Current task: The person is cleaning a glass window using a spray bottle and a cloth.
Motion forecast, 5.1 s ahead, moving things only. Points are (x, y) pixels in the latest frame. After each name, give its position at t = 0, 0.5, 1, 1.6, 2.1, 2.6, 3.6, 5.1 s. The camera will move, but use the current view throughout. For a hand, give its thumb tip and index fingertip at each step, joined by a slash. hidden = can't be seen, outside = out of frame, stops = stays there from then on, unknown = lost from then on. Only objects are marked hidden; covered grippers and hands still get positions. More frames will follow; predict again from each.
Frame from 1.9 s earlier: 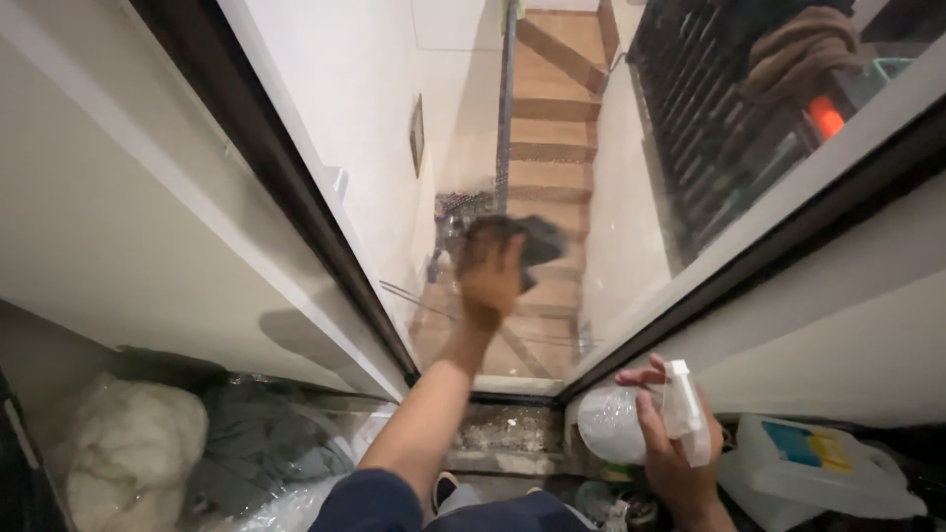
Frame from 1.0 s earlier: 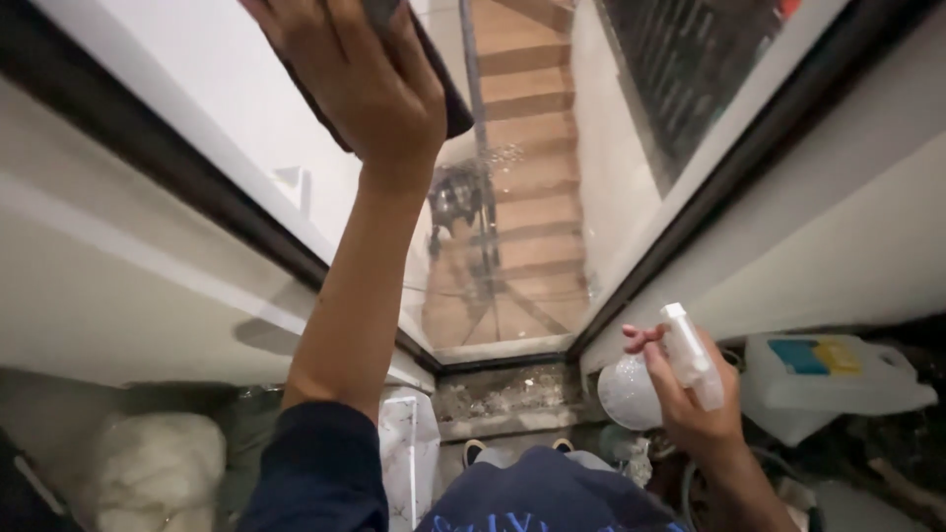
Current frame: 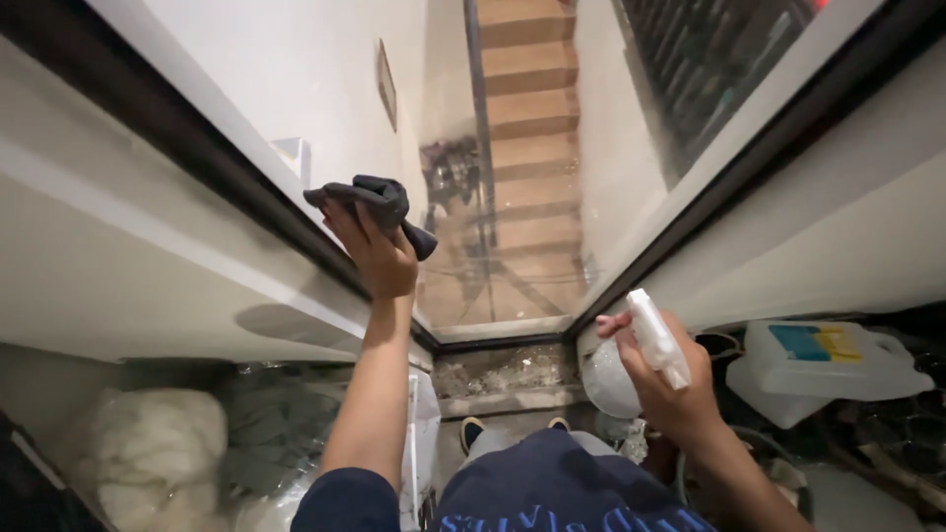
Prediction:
dark gray cloth: (372, 207) (377, 84) (543, 49) (432, 202) (377, 181) (464, 86) (397, 207) (543, 192)
clear spray bottle: (633, 362) (639, 370) (684, 377) (639, 378) (577, 378) (649, 392) (599, 374) (628, 391)
left hand: (392, 217)/(359, 196) (413, 113)/(366, 69) (597, 38)/outside (447, 219)/(435, 196) (395, 200)/(368, 173) (503, 92)/(471, 46) (414, 226)/(391, 203) (542, 206)/(535, 183)
right hand: (623, 338)/(618, 321) (629, 346)/(631, 329) (679, 347)/(679, 335) (634, 350)/(634, 342) (561, 353)/(562, 346) (647, 361)/(645, 353) (597, 353)/(596, 347) (627, 376)/(632, 362)

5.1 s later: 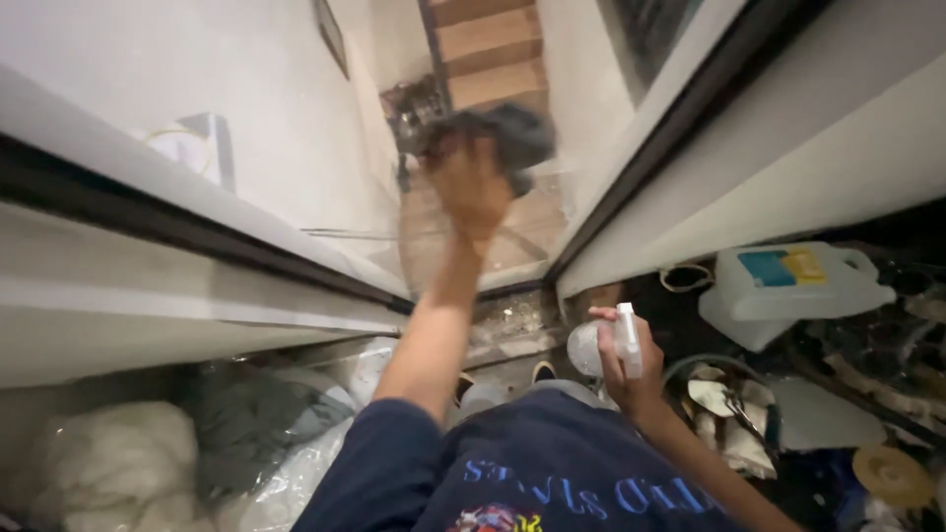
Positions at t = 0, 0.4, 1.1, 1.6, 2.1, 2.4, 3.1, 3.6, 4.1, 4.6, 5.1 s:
dark gray cloth: (495, 142) (196, 146) outside (233, 133) (288, 105) outside (274, 127) (243, 144) (246, 151) (252, 155) (258, 155)
clear spray bottle: (606, 344) (561, 334) (614, 305) (456, 245) (651, 241) (758, 238) (534, 239) (233, 275) (259, 277) (227, 313) (318, 278)
left hand: (497, 157)/(484, 133) (242, 160)/(135, 138) outside (259, 158)/(206, 128) (328, 131)/(272, 105) (559, 7)/outside (300, 150)/(253, 126) (276, 166)/(220, 146) (282, 172)/(227, 152) (285, 175)/(233, 154) (289, 173)/(240, 153)
right hand: (604, 329)/(608, 315) (558, 317)/(561, 303) (612, 286)/(613, 272) (436, 218)/(429, 192) (648, 195)/(655, 170) (765, 195)/(775, 171) (520, 200)/(515, 189) (177, 251)/(168, 220) (248, 280)/(245, 89) (223, 304)/(178, 118) (313, 276)/(284, 121)

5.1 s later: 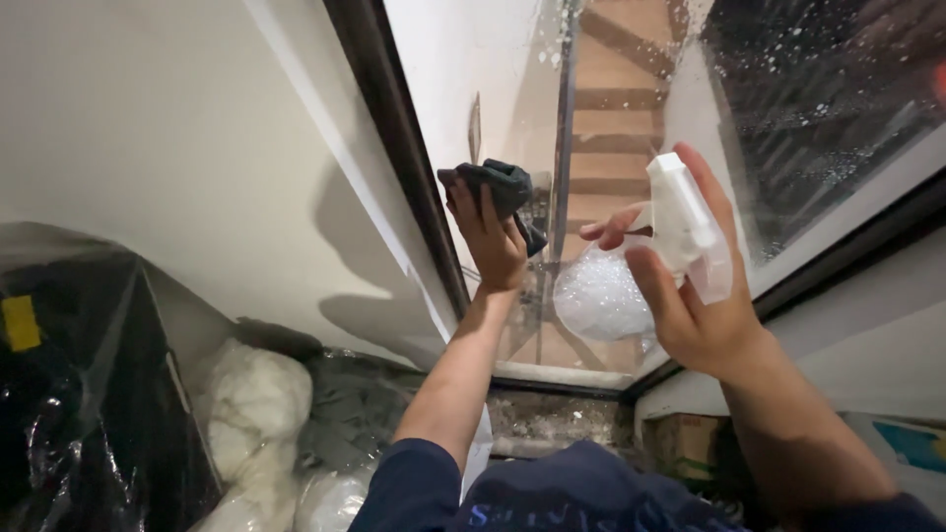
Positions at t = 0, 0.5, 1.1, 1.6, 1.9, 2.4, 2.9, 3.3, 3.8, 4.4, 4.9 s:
dark gray cloth: (494, 189) (497, 155) (753, 61) (845, 117) (561, 106) outside outside (770, 164) (601, 188) (529, 196) (523, 196)
clear spray bottle: (645, 259) (774, 305) (910, 350) (907, 337) (835, 318) (890, 323) outside outside outside (775, 111) (860, 132)
left hand: (506, 209)/(484, 184) (518, 176)/(489, 145) (779, 77)/(801, 18) (814, 139)/(847, 96) (574, 135)/(548, 101) outside outside (770, 193)/(802, 152) (598, 205)/(606, 176) (534, 215)/(530, 184) (529, 213)/(516, 183)
right hand: (632, 258)/(691, 150) (769, 281)/(867, 196) (906, 325)/outside (908, 316)/(923, 283) (825, 303)/(835, 270) (883, 300)/(897, 273) outside outside outside (708, 51)/(729, 50) (796, 80)/(805, 88)

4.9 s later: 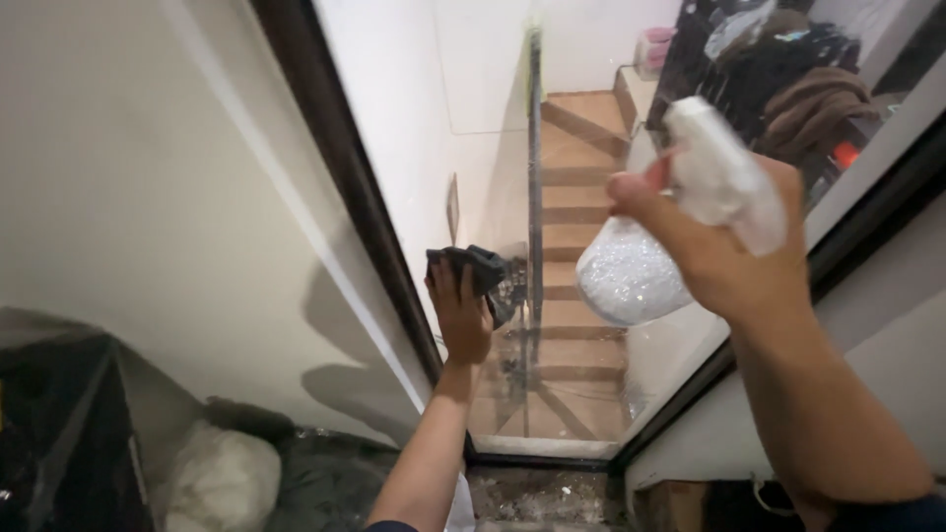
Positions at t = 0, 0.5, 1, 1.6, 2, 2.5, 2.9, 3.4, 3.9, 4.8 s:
dark gray cloth: (473, 275) (486, 219) (656, 50) (847, 160) (583, 250) (479, 94) (560, 148) (639, 200) (413, 113) (838, 183)
clear spray bottle: (674, 229) (907, 293) outside (932, 373) (871, 374) (766, 365) (833, 407) (773, 426) (692, 426) (797, 455)
left hand: (480, 290)/(465, 264) (509, 234)/(483, 206) (679, 71)/(676, 9) (833, 195)/(871, 145) (597, 273)/(583, 242) (483, 72)/(433, 31) unknown
right hand: (619, 193)/(635, 196) (860, 229)/(885, 229) (925, 278)/(932, 286) (908, 319)/(923, 328) (841, 321)/(855, 323) (730, 323)/(742, 316) (811, 362)/(824, 358) (750, 384)/(759, 380) (661, 382)/(670, 377) (776, 412)/(782, 409)

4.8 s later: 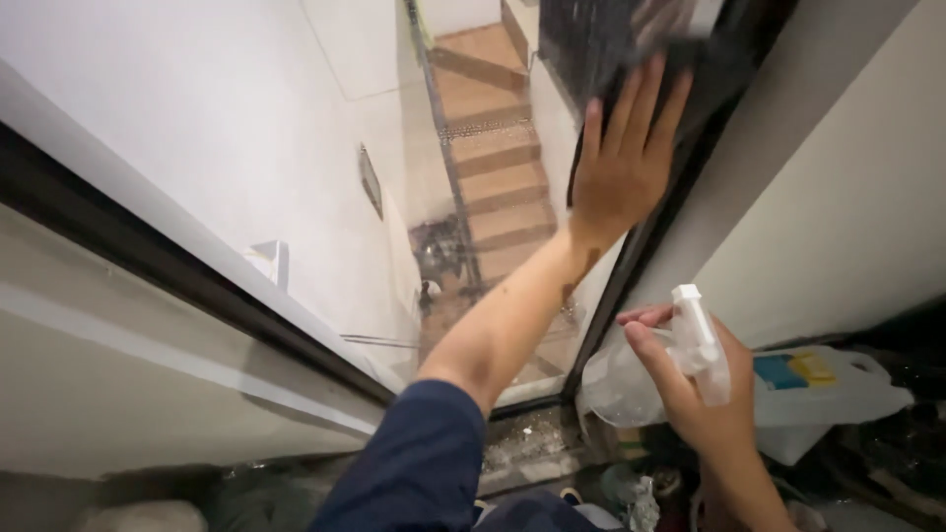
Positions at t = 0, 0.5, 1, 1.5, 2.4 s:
dark gray cloth: (673, 92) (389, 176) (321, 155) (659, 129) (211, 198)
clear spray bottle: (656, 366) (600, 367) (596, 376) (652, 389) (490, 358)
left hand: (657, 129)/(678, 77) (406, 206)/(368, 174) (352, 174)/(291, 153) (633, 159)/(659, 110) (236, 210)/(172, 181)
right hand: (636, 331)/(643, 326) (575, 332)/(584, 327) (569, 341)/(577, 336) (630, 353)/(638, 346) (449, 330)/(463, 321)

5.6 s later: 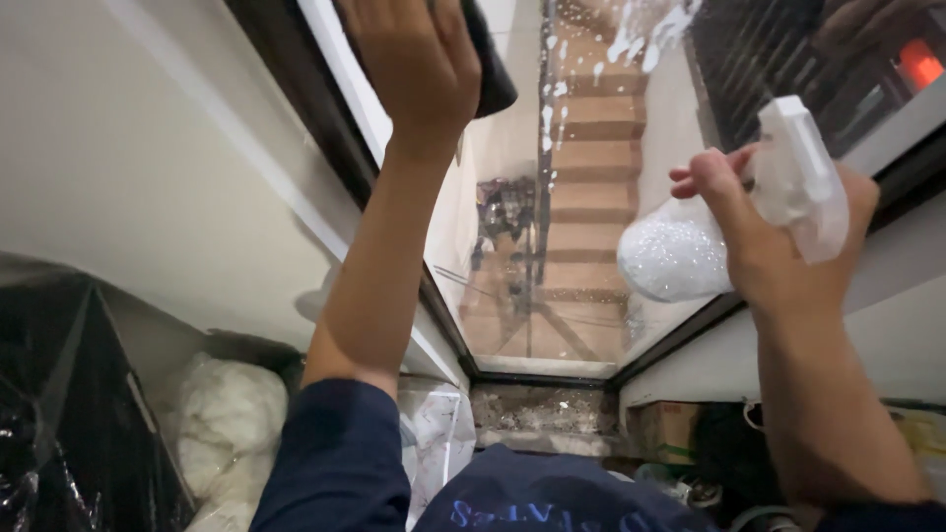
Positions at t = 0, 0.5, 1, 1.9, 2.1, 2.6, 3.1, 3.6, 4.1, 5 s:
dark gray cloth: hidden (502, 17) (759, 50) (439, 172) (491, 150) (799, 100) (737, 245) (494, 247) (582, 198) (549, 65)
clear spray bottle: (727, 222) (789, 253) (843, 308) (685, 328) (694, 330) (806, 364) (803, 382) (742, 365) (732, 374) (674, 338)
right hand: (697, 158)/(704, 165) (775, 193)/(788, 204) (846, 249)/(850, 263) (671, 285)/(672, 287) (680, 292)/(680, 292) (797, 320)/(797, 324) (800, 341)/(796, 342) (731, 326)/(729, 326) (718, 334)/(719, 332) (660, 296)/(662, 298)

